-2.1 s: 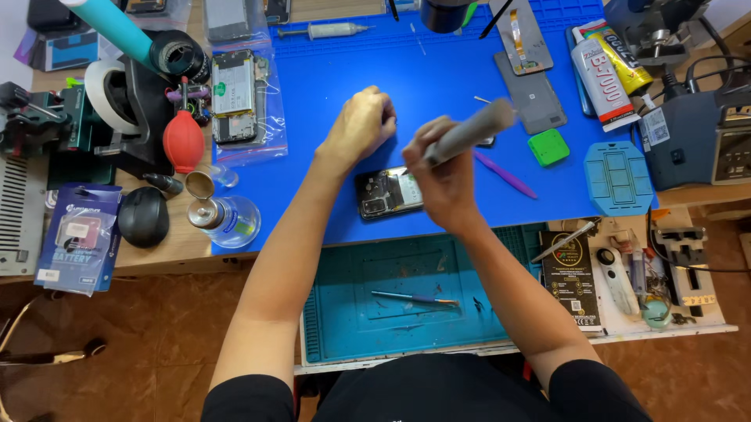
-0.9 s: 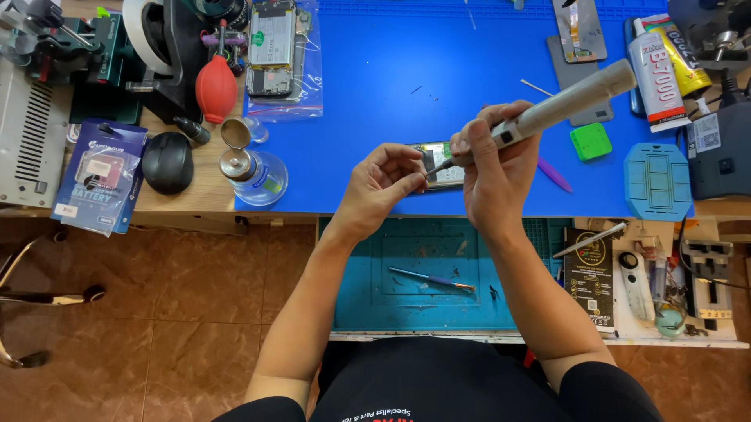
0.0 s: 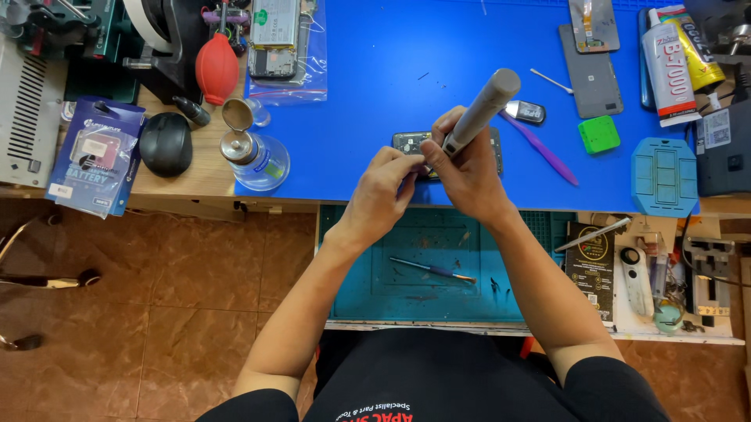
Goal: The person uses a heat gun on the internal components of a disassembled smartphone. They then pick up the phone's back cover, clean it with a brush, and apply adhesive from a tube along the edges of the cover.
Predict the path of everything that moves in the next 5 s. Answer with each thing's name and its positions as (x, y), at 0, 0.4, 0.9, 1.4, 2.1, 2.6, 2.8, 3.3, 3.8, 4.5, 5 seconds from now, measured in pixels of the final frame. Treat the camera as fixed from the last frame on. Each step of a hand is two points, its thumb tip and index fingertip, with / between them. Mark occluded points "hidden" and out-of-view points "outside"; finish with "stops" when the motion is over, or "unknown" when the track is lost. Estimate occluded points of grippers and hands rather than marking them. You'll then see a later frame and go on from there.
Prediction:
silver electric screwdriver: (469, 123) (466, 126) (475, 122) (468, 124) (460, 135) (473, 126) (577, 101) (600, 98) (594, 100) (595, 84) (571, 90)
opened black smartphone with exposed battery: (425, 150) (434, 155) (442, 154) stops
left hand: (412, 171)/(427, 160) (390, 147)/(408, 133) (369, 137)/(389, 124) (368, 140)/(387, 126) (367, 139)/(388, 125) (368, 138)/(388, 124) (375, 131)/(387, 120) (429, 82)/(432, 78) (442, 80)/(438, 79) (446, 125)/(454, 137) (425, 120)/(432, 132)
right hand: (426, 140)/(441, 129) (421, 146)/(434, 137) (428, 141)/(442, 130) (424, 140)/(438, 129) (420, 148)/(433, 143) (425, 144)/(440, 132) (523, 98)/(551, 87) (552, 97)/(570, 92) (548, 97)/(568, 92) (546, 80)/(566, 73) (511, 80)/(535, 82)

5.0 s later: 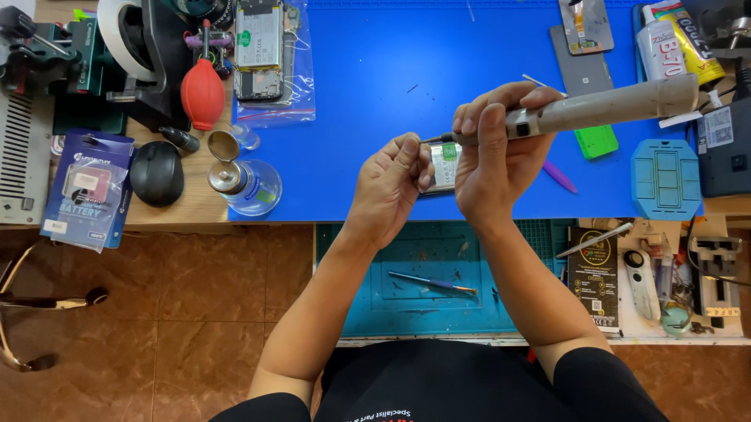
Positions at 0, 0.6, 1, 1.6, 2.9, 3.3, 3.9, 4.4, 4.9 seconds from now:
silver electric screwdriver: (557, 116) (463, 79) (443, 85) (508, 90) (467, 71) (462, 71) (464, 70) (472, 62) (472, 62)
left hand: (413, 141)/(421, 151) (407, 150)/(416, 144) (391, 161)/(410, 151) (365, 152)/(380, 131) (361, 150)/(366, 138) (385, 148)/(390, 142) (398, 125)/(402, 117) (357, 124)/(363, 108) (355, 122)/(360, 107)
right hand: (495, 107)/(520, 108) (413, 107)/(431, 93) (398, 114)/(413, 103) (446, 107)/(466, 96) (464, 92)/(470, 65) (458, 89)/(463, 57) (461, 83)/(468, 54) (434, 88)/(439, 84) (468, 83)/(460, 80)

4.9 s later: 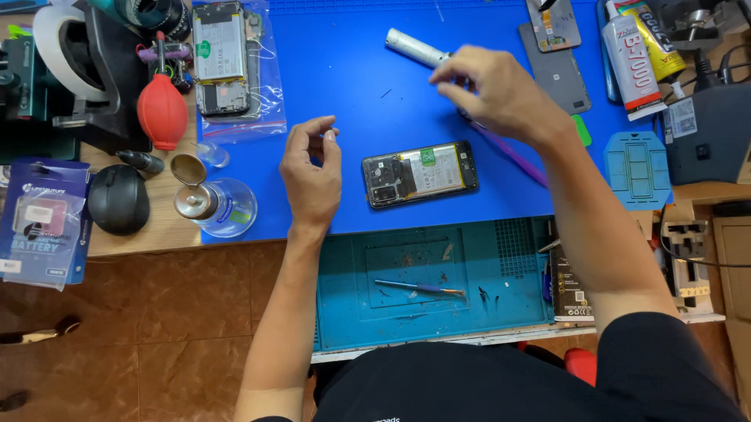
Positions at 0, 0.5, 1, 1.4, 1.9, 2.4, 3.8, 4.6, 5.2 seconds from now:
opened black smartphone with exposed battery: (420, 173) (431, 172) (403, 208) (367, 222) (311, 184) (321, 173) (372, 154) (333, 127) (325, 129)
gray phone back cover: (555, 71) (555, 71) (555, 71) (555, 71) (555, 71) (555, 71) (555, 71) (561, 66) (474, 117)
left hand: (327, 135)/(332, 119) (424, 161)/(421, 151) (416, 246)/(413, 230) (382, 237)/(377, 231) (315, 201)/(321, 182) (322, 190)/(323, 170) (376, 153)/(399, 146) (337, 128)/(324, 115) (334, 137)/(299, 120)
right hand: (440, 88)/(432, 85) (446, 176)/(442, 145) (417, 236)/(431, 197) (426, 208)/(421, 191) (370, 216)/(355, 160) (393, 84)/(392, 81) (405, 171)/(389, 166) (546, 88)/(587, 65) (491, 165)/(511, 109)

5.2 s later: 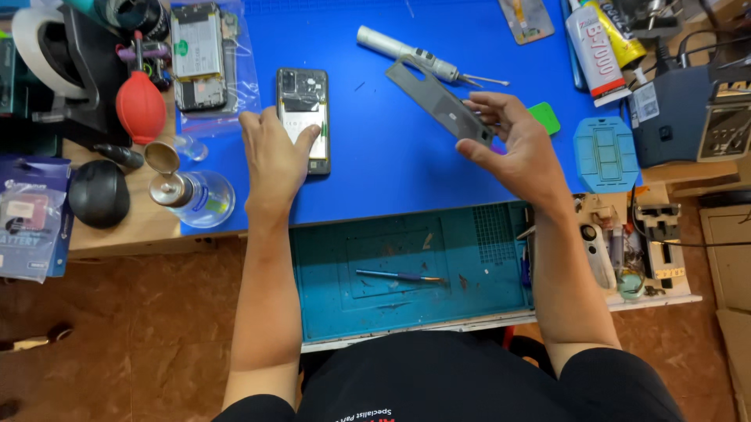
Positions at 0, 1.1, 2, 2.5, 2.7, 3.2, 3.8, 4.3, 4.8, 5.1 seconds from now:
opened black smartphone with exposed battery: (303, 121) (280, 125) stops
gray phone back cover: (440, 102) (372, 152) (369, 147) (377, 160) (375, 167) (386, 176) (350, 185) (343, 196) (292, 168) (286, 171)
purple toothbrush: (498, 148) (498, 148) (463, 133) (432, 191) (439, 177) (460, 133) (436, 151) (448, 132) (492, 139) (492, 139)
small blue-handled brush: (400, 275) (400, 275) (400, 275) (400, 275) (400, 275) (400, 275) (400, 275) (400, 275) (399, 280) (463, 228)
left hand: (312, 128)/(277, 113) (368, 154)/(375, 164) (366, 150)/(358, 119) (373, 158)/(379, 124) (373, 167)/(379, 130) (361, 187)/(349, 132) (371, 186)/(373, 144) (366, 199)/(371, 149) (275, 147)/(312, 115) (286, 152)/(305, 116)
right hand: (458, 147)/(475, 93) (410, 153)/(406, 172) (469, 133)/(464, 136) (434, 186)/(430, 190) (440, 171)/(436, 175) (442, 140)/(438, 138) (433, 145)/(438, 149) (444, 127)/(456, 132) (404, 291)/(411, 274) (437, 240)/(445, 230)

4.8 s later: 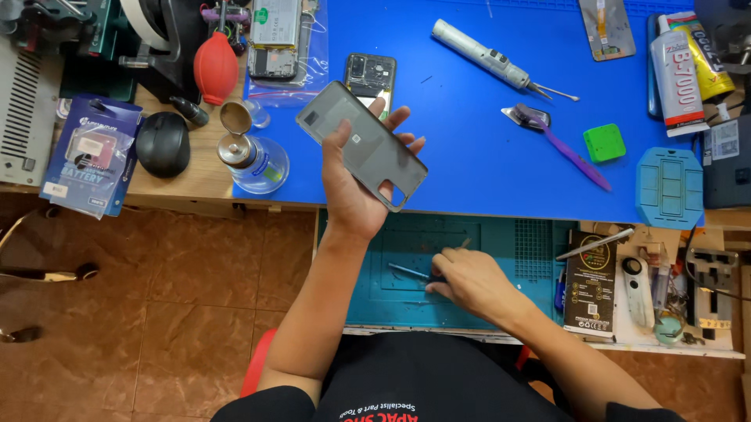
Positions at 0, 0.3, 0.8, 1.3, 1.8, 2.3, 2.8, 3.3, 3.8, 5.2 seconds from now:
gray phone back cover: (363, 145) (356, 147) (376, 161) (380, 162) (376, 164) (379, 159) (406, 171) (403, 173) (422, 195) (421, 228)
small blue-handled brush: (429, 278) (513, 235) (495, 224) (488, 229) (496, 214) (516, 219) (494, 214) (485, 213) (498, 189) (535, 168)
left hand: (345, 123)/(383, 98) (355, 129)/(376, 98) (386, 143)/(406, 113) (388, 143)/(411, 118) (380, 145)/(407, 124) (391, 151)/(391, 120) (420, 163)/(436, 142) (415, 163)/(432, 149) (433, 178)/(449, 177) (437, 223)/(455, 220)
right hand: (432, 290)/(442, 274) (482, 244)/(492, 234) (454, 209)/(446, 201) (443, 220)/(433, 218) (450, 203)/(441, 203) (471, 207)/(467, 194) (451, 196)/(444, 190) (444, 204)/(441, 208) (449, 183)/(444, 191) (488, 150)/(477, 140)

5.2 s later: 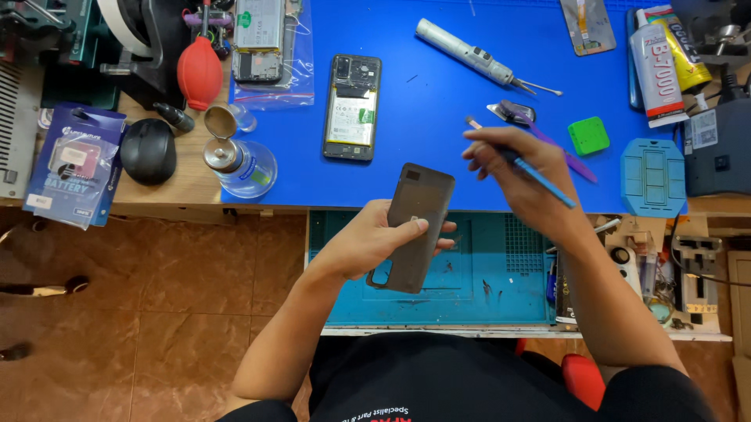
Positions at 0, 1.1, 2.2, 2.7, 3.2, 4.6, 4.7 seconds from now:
gray phone back cover: (412, 227) (363, 149) (359, 155) (358, 156) (402, 127) (420, 146) (417, 149)
small blue-handled brush: (520, 163) (471, 237) (460, 249) (477, 242) (475, 213) (471, 226) (478, 214)
left hand: (427, 221)/(445, 218) (399, 168)/(408, 125) (393, 175)/(404, 134) (392, 175)/(400, 133) (411, 165)/(407, 141) (405, 170)/(417, 150) (406, 171)/(417, 152)
right hand: (474, 148)/(464, 137) (418, 216)/(419, 215) (410, 230)/(409, 229) (423, 225)/(423, 220) (434, 183)/(430, 205) (429, 212)/(426, 200) (439, 197)/(434, 185)

